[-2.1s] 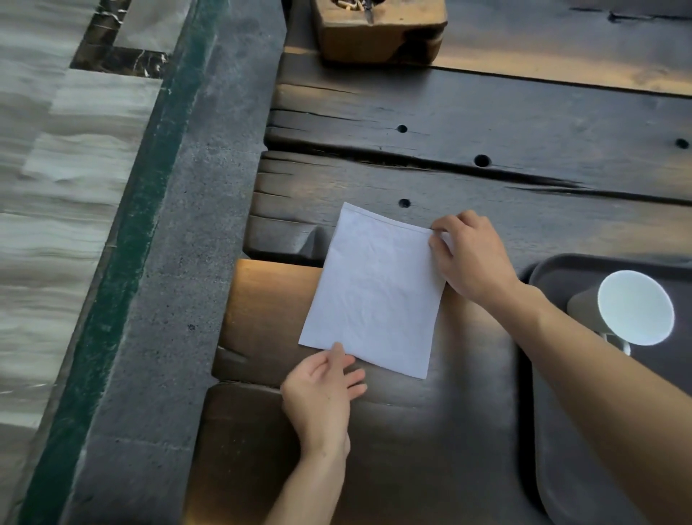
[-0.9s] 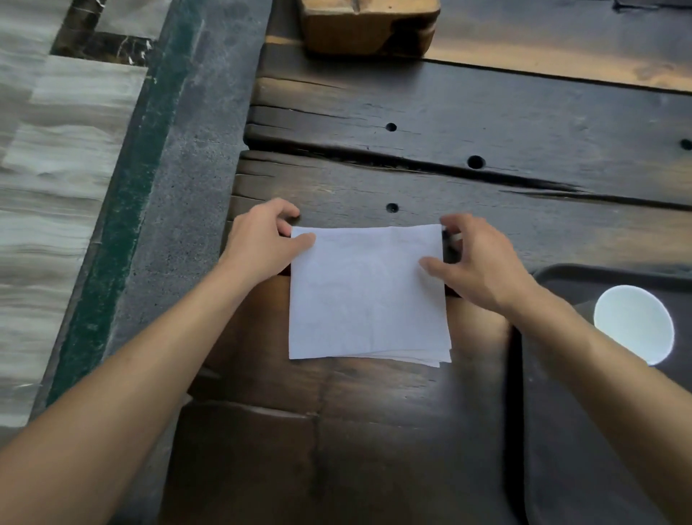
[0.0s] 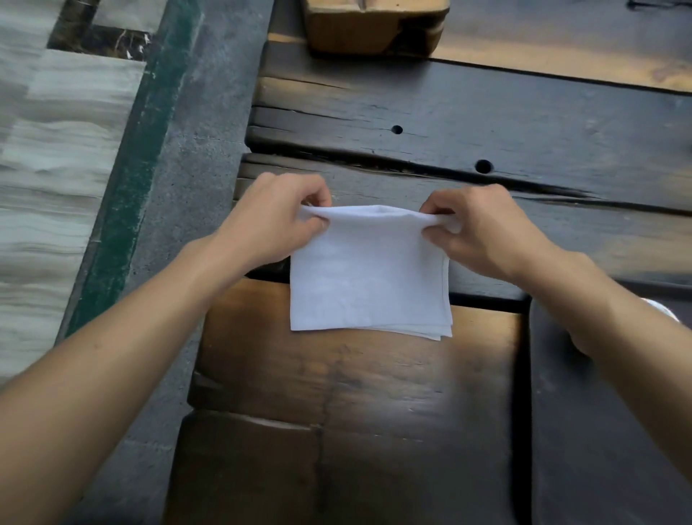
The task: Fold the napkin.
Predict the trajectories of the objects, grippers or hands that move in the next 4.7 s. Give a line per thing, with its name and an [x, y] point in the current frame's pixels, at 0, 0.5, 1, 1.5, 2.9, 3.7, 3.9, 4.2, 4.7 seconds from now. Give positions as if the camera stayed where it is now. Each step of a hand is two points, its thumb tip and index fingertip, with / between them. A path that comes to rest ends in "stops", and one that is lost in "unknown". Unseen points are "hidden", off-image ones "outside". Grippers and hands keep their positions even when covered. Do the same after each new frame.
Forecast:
white cloth napkin: [370, 271] [371, 296] [372, 301] [372, 303] [368, 299] [369, 297] [372, 299] [370, 296] [366, 297]
left hand: [323, 217]/[324, 214] [311, 311]/[323, 294] [324, 334]/[320, 317] [350, 299]/[348, 257] [300, 255]/[293, 287] [276, 276]/[251, 256] [324, 246]/[319, 214] [353, 293]/[338, 250] [353, 293]/[337, 246]
right hand: [434, 227]/[424, 221] [433, 312]/[421, 299] [422, 338]/[430, 335] [359, 285]/[366, 251] [375, 299]/[393, 255] [376, 298]/[393, 255] stops

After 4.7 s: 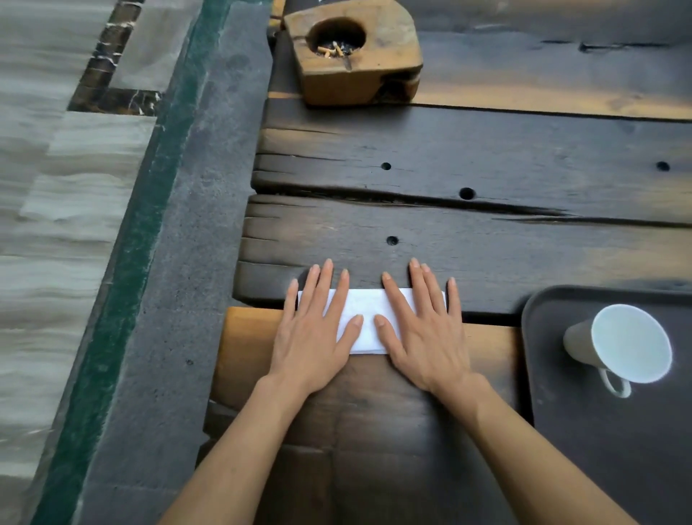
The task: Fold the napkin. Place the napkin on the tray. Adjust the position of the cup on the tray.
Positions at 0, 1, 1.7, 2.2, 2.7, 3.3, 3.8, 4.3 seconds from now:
white cloth napkin: [368, 318] [369, 321] [487, 355] outside [689, 504] [677, 493] [680, 494] [667, 488]
left hand: [356, 315]/[338, 273] [312, 305]/[309, 312] [388, 328]/[383, 316] [624, 504]/[581, 446] [594, 523]/[571, 484] [586, 500]/[572, 475] [580, 497]/[564, 476] [567, 488]/[569, 478]
right hand: [382, 317]/[393, 277] [434, 311]/[434, 306] [602, 359]/[576, 344] outside outside outside outside outside

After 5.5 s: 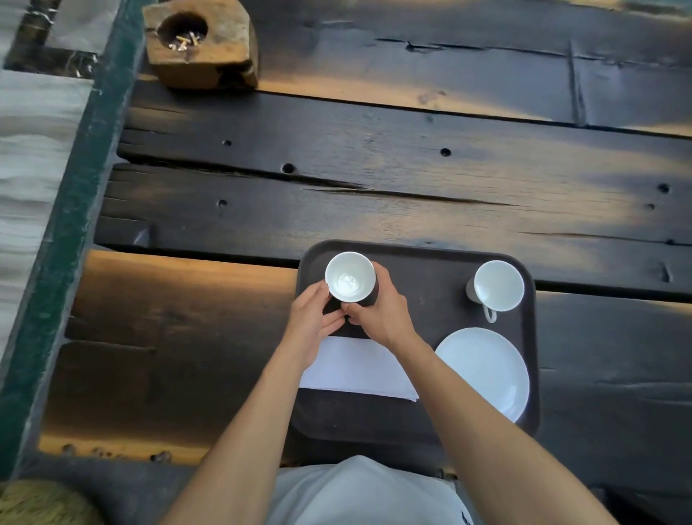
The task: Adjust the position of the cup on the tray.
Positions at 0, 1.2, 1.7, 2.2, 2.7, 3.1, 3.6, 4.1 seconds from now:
white cup with handle: [350, 278] [382, 278] stops
white cup with handle: [496, 287] [496, 287] [496, 287] [496, 287] [496, 287] [494, 286] [488, 288] [467, 290]
left hand: [329, 283]/[337, 279] [362, 284]/[364, 277] [366, 317]/[375, 318] [432, 321]/[436, 319] [473, 294]/[466, 283] [491, 288]/[482, 278] [482, 295]/[474, 280] [460, 298]/[457, 282]
right hand: [346, 306]/[363, 264] [377, 305]/[397, 265] [386, 311]/[413, 270] [489, 309]/[501, 284] [508, 303]/[543, 261] [501, 319]/[515, 271] [493, 318]/[505, 276] [470, 318]/[485, 277]

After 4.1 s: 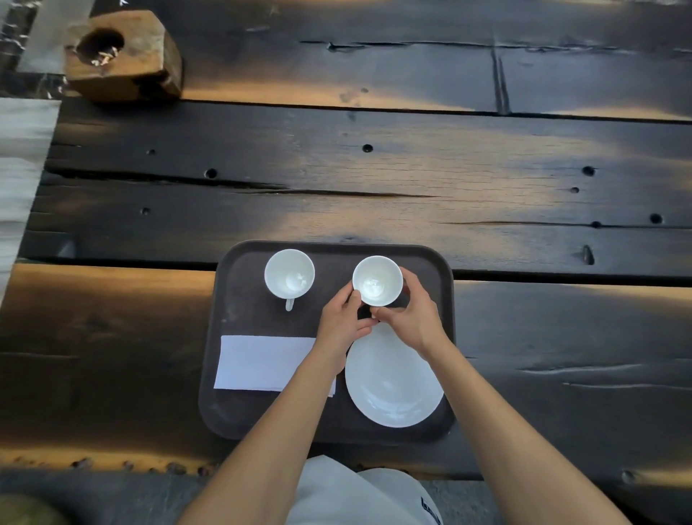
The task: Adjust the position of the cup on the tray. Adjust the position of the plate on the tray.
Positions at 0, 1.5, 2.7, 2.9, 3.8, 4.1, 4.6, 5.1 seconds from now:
left hand: [361, 290]/[363, 276] [349, 290]/[354, 277] [252, 375]/[252, 337] [240, 386]/[239, 348] [239, 386]/[238, 345] [237, 390]/[238, 365] [214, 377]/[222, 376] [215, 385]/[223, 385]
right hand: [376, 311]/[393, 269] [367, 310]/[383, 269] [313, 380]/[312, 370] [250, 374]/[259, 359] [285, 385]/[304, 348] [290, 388]/[304, 359] [329, 386]/[318, 390] [323, 386]/[321, 390]

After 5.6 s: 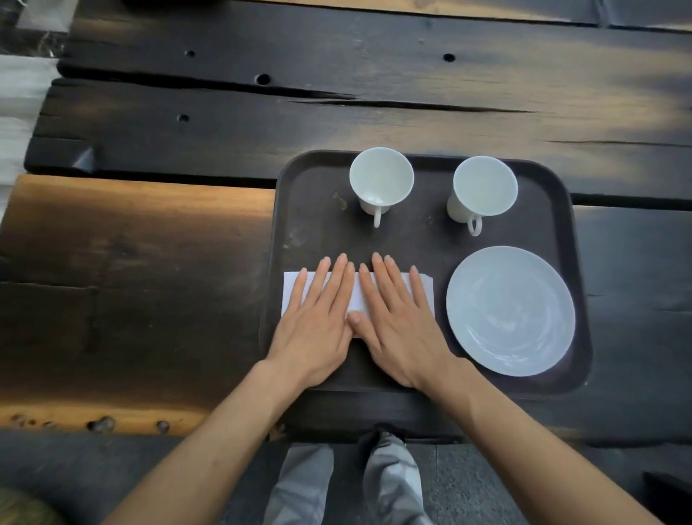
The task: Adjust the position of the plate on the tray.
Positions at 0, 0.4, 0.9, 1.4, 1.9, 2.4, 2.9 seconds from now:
left hand: [347, 312]/[346, 265] [354, 309]/[346, 266] [460, 323]/[457, 341] [458, 316]/[457, 329] [461, 293]/[462, 299] [454, 296]/[462, 300] [473, 285]/[468, 298]
right hand: [355, 309]/[365, 266] [368, 308]/[376, 269] [563, 282]/[564, 260] [571, 286]/[557, 283] [575, 300]/[576, 280] [572, 301]/[568, 282] [577, 293]/[586, 265]

